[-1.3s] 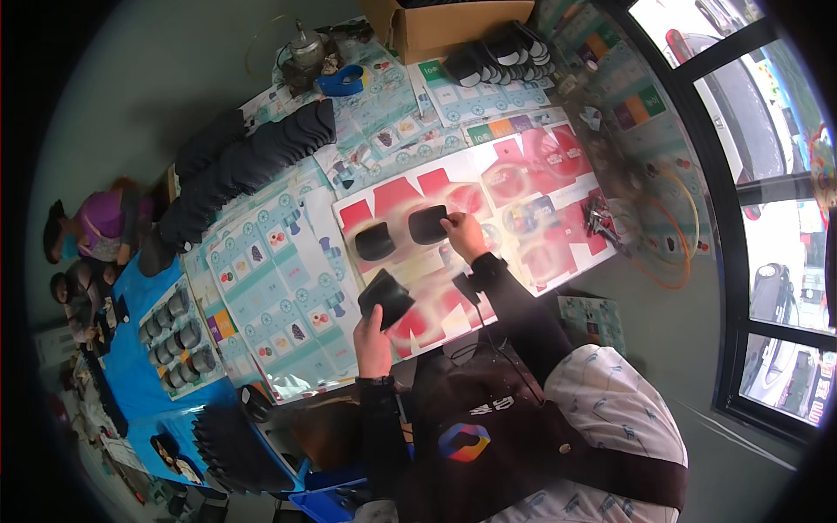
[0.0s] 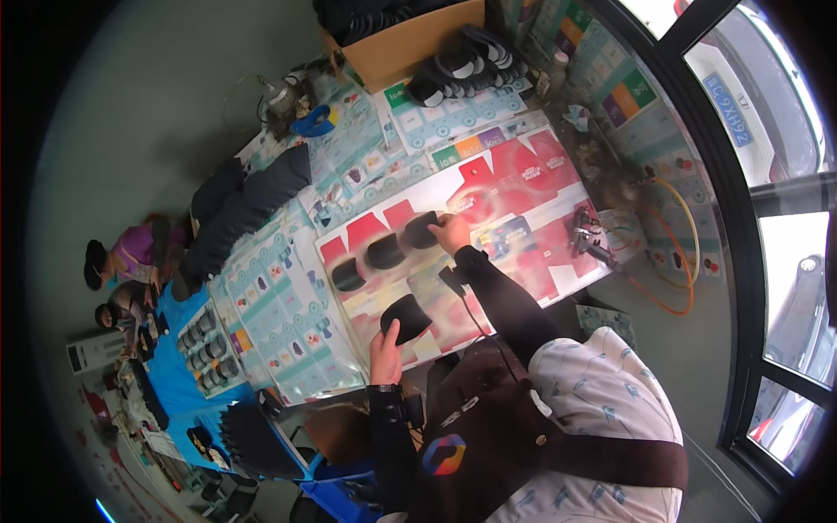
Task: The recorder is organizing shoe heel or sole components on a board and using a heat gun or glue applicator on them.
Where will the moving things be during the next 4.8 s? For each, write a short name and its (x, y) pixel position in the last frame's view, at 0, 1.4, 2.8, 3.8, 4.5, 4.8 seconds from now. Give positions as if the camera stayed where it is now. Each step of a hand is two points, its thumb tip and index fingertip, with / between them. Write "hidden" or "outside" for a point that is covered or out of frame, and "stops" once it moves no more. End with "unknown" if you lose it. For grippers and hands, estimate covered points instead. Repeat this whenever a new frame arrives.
black heel piece: (405, 318) (397, 330) (366, 315) stops
black heel piece: hidden (406, 316) (404, 294) stops
black heel piece: hidden hidden hidden (397, 478) (353, 485) (365, 499)
left hand: (393, 323)/(397, 317) (387, 332)/(392, 330) (415, 489)/(428, 493) (405, 469)/(413, 475) (364, 476)/(363, 470) (376, 490)/(376, 479)
right hand: (428, 226)/(437, 225) (406, 325)/(417, 311) (391, 336)/(390, 330) (367, 458)/(368, 454) (389, 456)/(387, 450) (365, 497)/(355, 475)

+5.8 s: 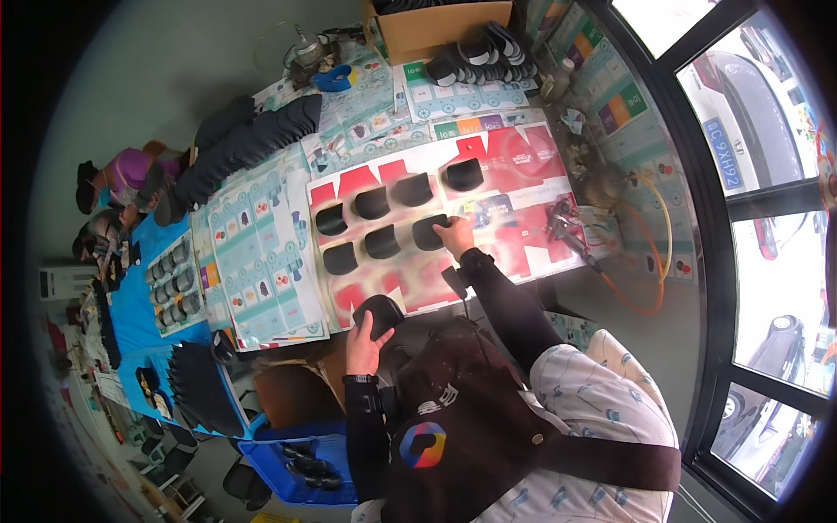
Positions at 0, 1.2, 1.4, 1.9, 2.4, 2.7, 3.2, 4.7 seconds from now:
black heel piece: (379, 315) (355, 310) (350, 305) (353, 299) stops
black heel piece: hidden hidden hidden hidden (335, 472) (336, 470) (306, 460) (457, 284)
left hand: (365, 312)/(376, 309) (350, 318)/(349, 316) (347, 311)/(345, 309) (335, 315)/(322, 319) (336, 474)/(349, 470) (332, 470)/(343, 466) (311, 464)/(314, 458) (429, 286)/(413, 278)
right hand: (435, 226)/(442, 227) (484, 202)/(495, 209) (507, 212)/(515, 207) (542, 254)/(542, 249) (384, 338)/(392, 330) (357, 355)/(364, 350) (329, 404)/(322, 396) (462, 276)/(459, 279)

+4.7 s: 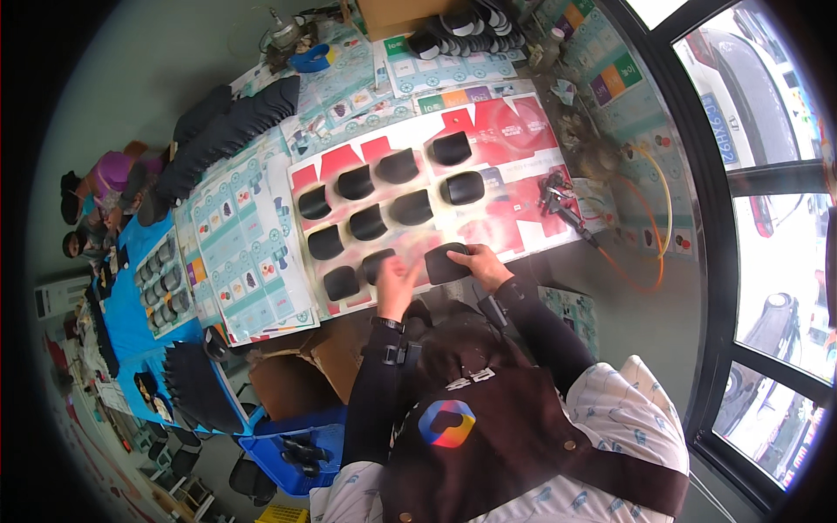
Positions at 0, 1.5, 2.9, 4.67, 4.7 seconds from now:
black heel piece: (447, 263) (474, 235) stops
glue spray gun with hoses: (556, 199) (548, 193) (363, 324) (359, 318) (358, 318)
left hand: (418, 266)/(401, 259) (385, 266)/(372, 260) (300, 410)/(302, 406) stops
right hand: (452, 254)/(449, 257) (552, 209)/(557, 196) (382, 323)/(377, 312) stops

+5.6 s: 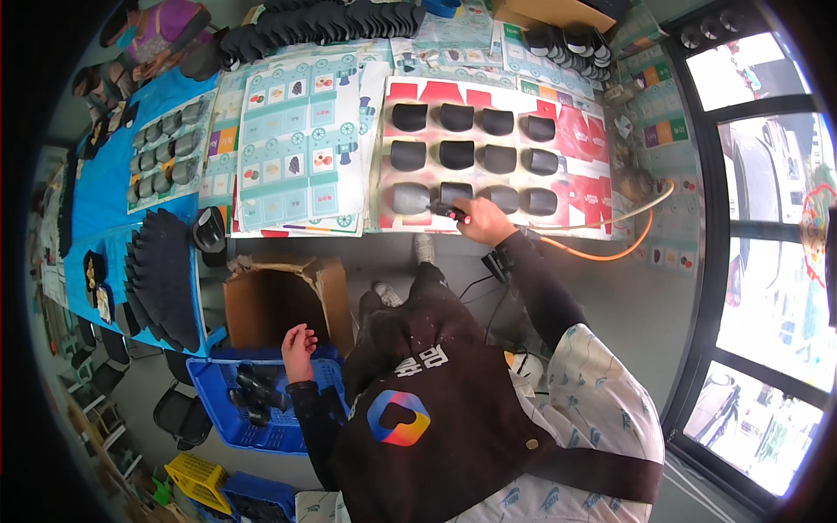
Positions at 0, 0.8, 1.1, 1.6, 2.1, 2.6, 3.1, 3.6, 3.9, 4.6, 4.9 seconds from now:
glue spray gun with hoses: (447, 211) (428, 163) (433, 165) (441, 181) (438, 161) (446, 163) (431, 162) (437, 168) (440, 167) (429, 138) (418, 121)
left hand: (300, 328)/(304, 325) (313, 317)/(316, 314) (314, 315)/(317, 313) (312, 317)/(316, 315) (314, 324)/(318, 320) (317, 330)/(320, 328) (317, 326)/(320, 322) (317, 329)/(321, 325) (319, 327)/(322, 324) (320, 324)/(326, 322) (326, 326)/(330, 325)
right hand: (460, 219)/(457, 212) (435, 172)/(429, 164) (441, 177)/(434, 169) (452, 191)/(454, 194) (448, 169)/(445, 165) (455, 171)/(453, 164) (441, 170)/(440, 165) (449, 176)/(445, 168) (454, 174)/(451, 169) (440, 140)/(433, 136) (429, 124)/(428, 127)

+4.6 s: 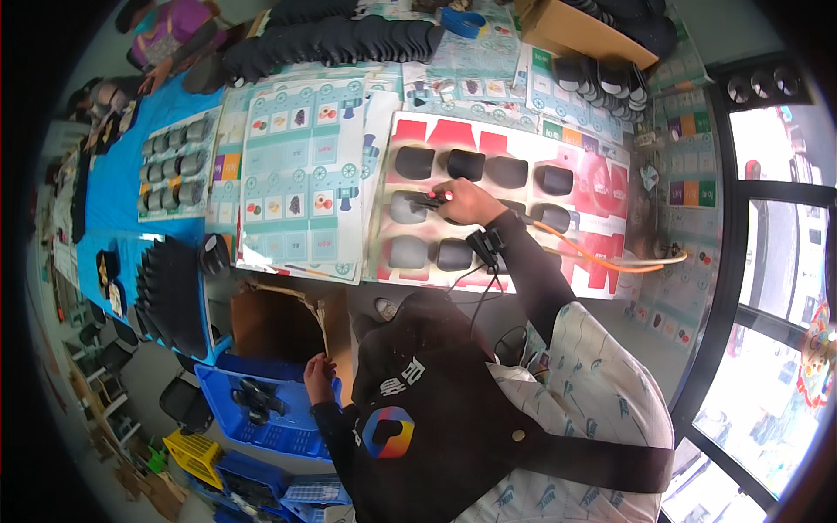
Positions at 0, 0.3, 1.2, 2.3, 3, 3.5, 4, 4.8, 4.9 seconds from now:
glue spray gun with hoses: (432, 200) (423, 175) (444, 177) (447, 171) (440, 178) (436, 182) (444, 180) (439, 132) (428, 134)
right hand: (443, 205)/(436, 197) (434, 181)/(435, 181) (454, 190)/(455, 187) (456, 177)/(452, 169) (448, 183)/(445, 175) (446, 188)/(443, 179) (456, 186)/(452, 180) (447, 143)/(446, 129) (440, 143)/(438, 128)

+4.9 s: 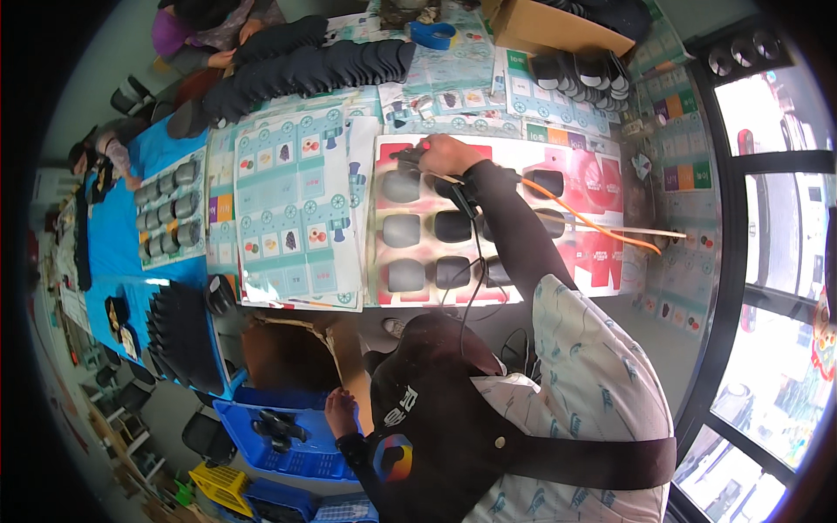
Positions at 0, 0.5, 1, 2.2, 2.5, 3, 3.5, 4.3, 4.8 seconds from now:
glue spray gun with hoses: (411, 156) (417, 144) (427, 145) (439, 172) (512, 209) (491, 209) (481, 184) stops
left hand: (336, 391)/(341, 388) (336, 383)/(339, 381) (335, 379)/(340, 376) (342, 383)/(345, 380) (336, 380)/(334, 373) (338, 377)/(341, 373) (359, 393)/(359, 386) (356, 380)/(360, 378) (351, 380)/(355, 378)
right hand: (423, 163)/(421, 148) (432, 146)/(434, 148) (446, 159)/(450, 163) (457, 183)/(457, 180) (528, 236)/(530, 224) (500, 217)/(493, 208) (492, 185)/(486, 180) (494, 196)/(486, 180) (495, 210)/(489, 185)

